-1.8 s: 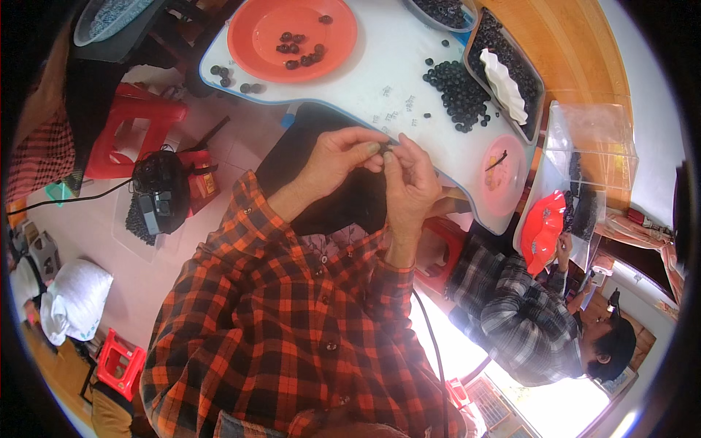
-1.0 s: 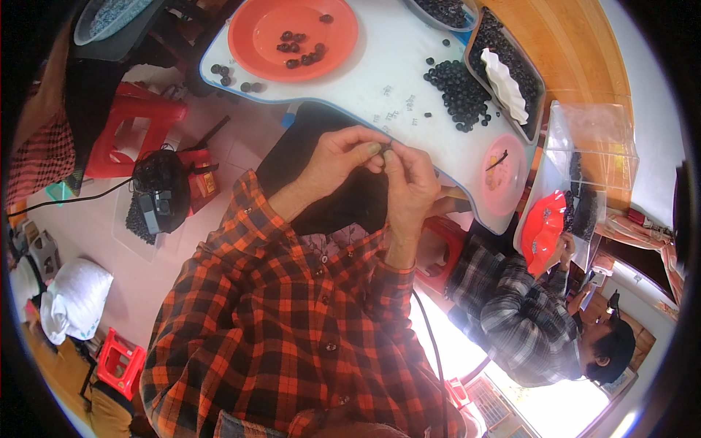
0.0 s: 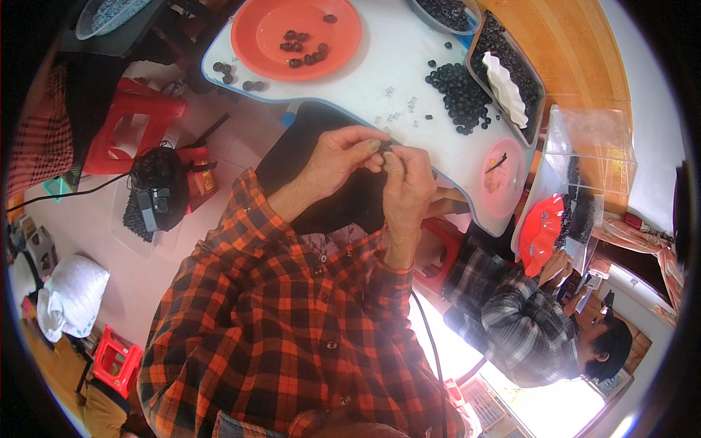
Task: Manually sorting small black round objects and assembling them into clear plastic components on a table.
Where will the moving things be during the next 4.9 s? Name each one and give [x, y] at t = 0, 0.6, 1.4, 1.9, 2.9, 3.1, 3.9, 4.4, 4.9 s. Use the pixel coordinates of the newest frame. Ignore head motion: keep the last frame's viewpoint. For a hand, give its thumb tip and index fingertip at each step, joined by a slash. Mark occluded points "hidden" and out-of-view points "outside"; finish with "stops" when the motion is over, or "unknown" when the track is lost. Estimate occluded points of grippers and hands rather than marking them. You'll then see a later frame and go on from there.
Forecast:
black round cap: [386, 146] hidden hidden [381, 146] [376, 150] [378, 150] [384, 158] [387, 161] [389, 167]
left hand: [372, 141]/[386, 137] [375, 145]/[385, 142] [368, 144]/[379, 140] [361, 140]/[375, 139] [360, 134]/[380, 140] [368, 145]/[381, 140] [377, 156]/[384, 153] [378, 149]/[387, 159] [382, 159]/[384, 167]
right hand: [393, 154]/[397, 149] [387, 153]/[390, 151] [380, 155]/[382, 147] [386, 156]/[389, 148] [383, 160]/[387, 151] [382, 159]/[387, 152] [393, 162]/[389, 167] [393, 166]/[395, 162] [396, 173]/[401, 172]

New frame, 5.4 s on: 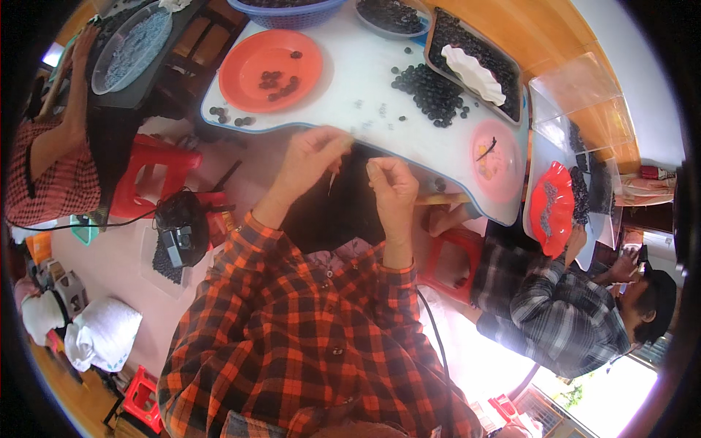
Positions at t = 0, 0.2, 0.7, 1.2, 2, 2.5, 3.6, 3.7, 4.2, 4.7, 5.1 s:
black round cap: hidden hidden hidden hidden [371, 105] [366, 133] [357, 141] [358, 143] [362, 145] [364, 149] [365, 152]
left hand: [345, 141]/[350, 141] [306, 98]/[305, 91] [305, 81]/[300, 71] [395, 89]/[391, 83] [365, 107]/[373, 96] [355, 133]/[370, 120] [345, 140]/[362, 131] [347, 142]/[363, 133] [350, 145]/[365, 137] stops
right hand: [370, 165]/[370, 167] [370, 160]/[371, 162] [386, 151]/[390, 151] [394, 151]/[397, 151] [403, 136]/[405, 129] [400, 128]/[401, 116] [386, 138]/[388, 134] [388, 140]/[391, 136] [385, 147]/[387, 142] [382, 155]/[383, 149] [372, 157]/[377, 148]

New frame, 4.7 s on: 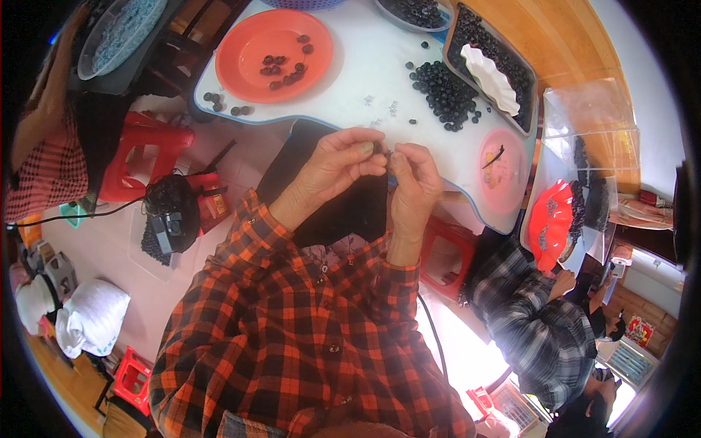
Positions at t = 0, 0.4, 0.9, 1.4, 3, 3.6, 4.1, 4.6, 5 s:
small black round insert: [413, 122] [413, 122] [413, 122] [413, 122] hidden [392, 146] [386, 148] hidden hidden

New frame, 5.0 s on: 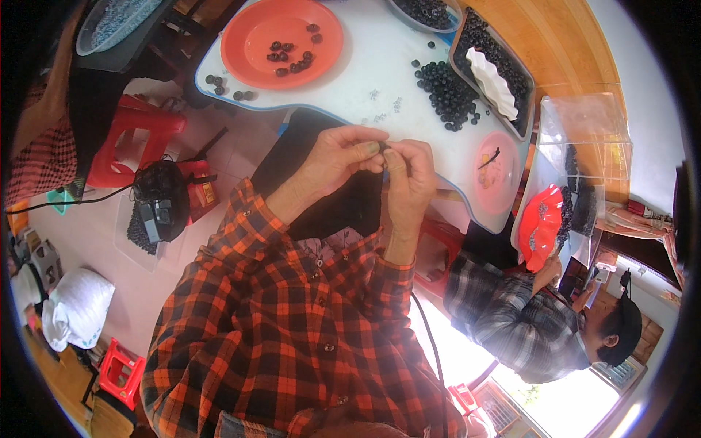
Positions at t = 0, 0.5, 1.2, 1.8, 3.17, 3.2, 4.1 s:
left hand: [370, 145]/[383, 136] [372, 145]/[383, 142] [370, 143]/[379, 138] [375, 147]/[382, 144] [359, 127]/[380, 125] [359, 126]/[380, 125] [370, 136]/[383, 131]

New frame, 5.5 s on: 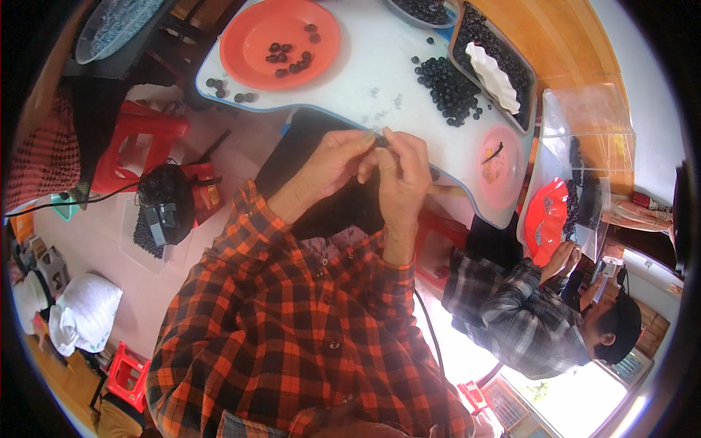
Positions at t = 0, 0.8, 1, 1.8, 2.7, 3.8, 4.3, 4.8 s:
left hand: [367, 130]/[381, 147] [311, 84]/[308, 77] [295, 70]/[287, 63] [341, 114]/[341, 106] [350, 126]/[350, 120] stops
right hand: [383, 149]/[388, 131] [385, 144]/[387, 135] [401, 137]/[402, 129] [429, 114]/[433, 90] [426, 117]/[428, 92] [419, 140]/[419, 117] [395, 124]/[390, 109] [395, 122]/[392, 112]

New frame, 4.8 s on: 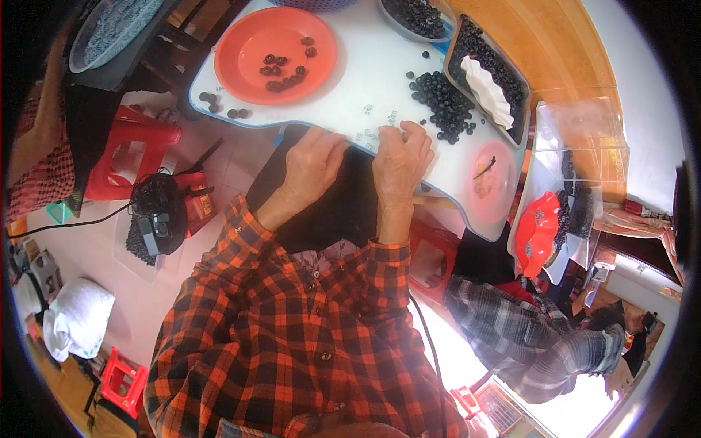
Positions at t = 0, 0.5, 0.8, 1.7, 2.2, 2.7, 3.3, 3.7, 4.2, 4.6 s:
black round cap: hidden hidden hidden [403, 143] hidden hidden [387, 162] [390, 169] [380, 186] [356, 197]
tiny clear plastic component: hidden hidden hidden [397, 164] [399, 163] [396, 163] [391, 164] [389, 166] [382, 178] hidden
left hand: [342, 146]/[343, 139] [343, 146]/[345, 139] [353, 149]/[350, 151] [387, 140]/[387, 131] [386, 147]/[387, 139] [389, 149]/[392, 141] [373, 146]/[387, 148] [377, 152]/[391, 152] [372, 161]/[386, 164] [351, 177]/[360, 183]
right hand: [388, 139]/[386, 129] [381, 141]/[380, 133] [373, 151]/[376, 146] [398, 166]/[403, 166] [401, 167]/[404, 165] [400, 168]/[403, 166] [395, 169]/[400, 167] [391, 170]/[396, 166] [390, 175]/[391, 174] [426, 146]/[427, 139]

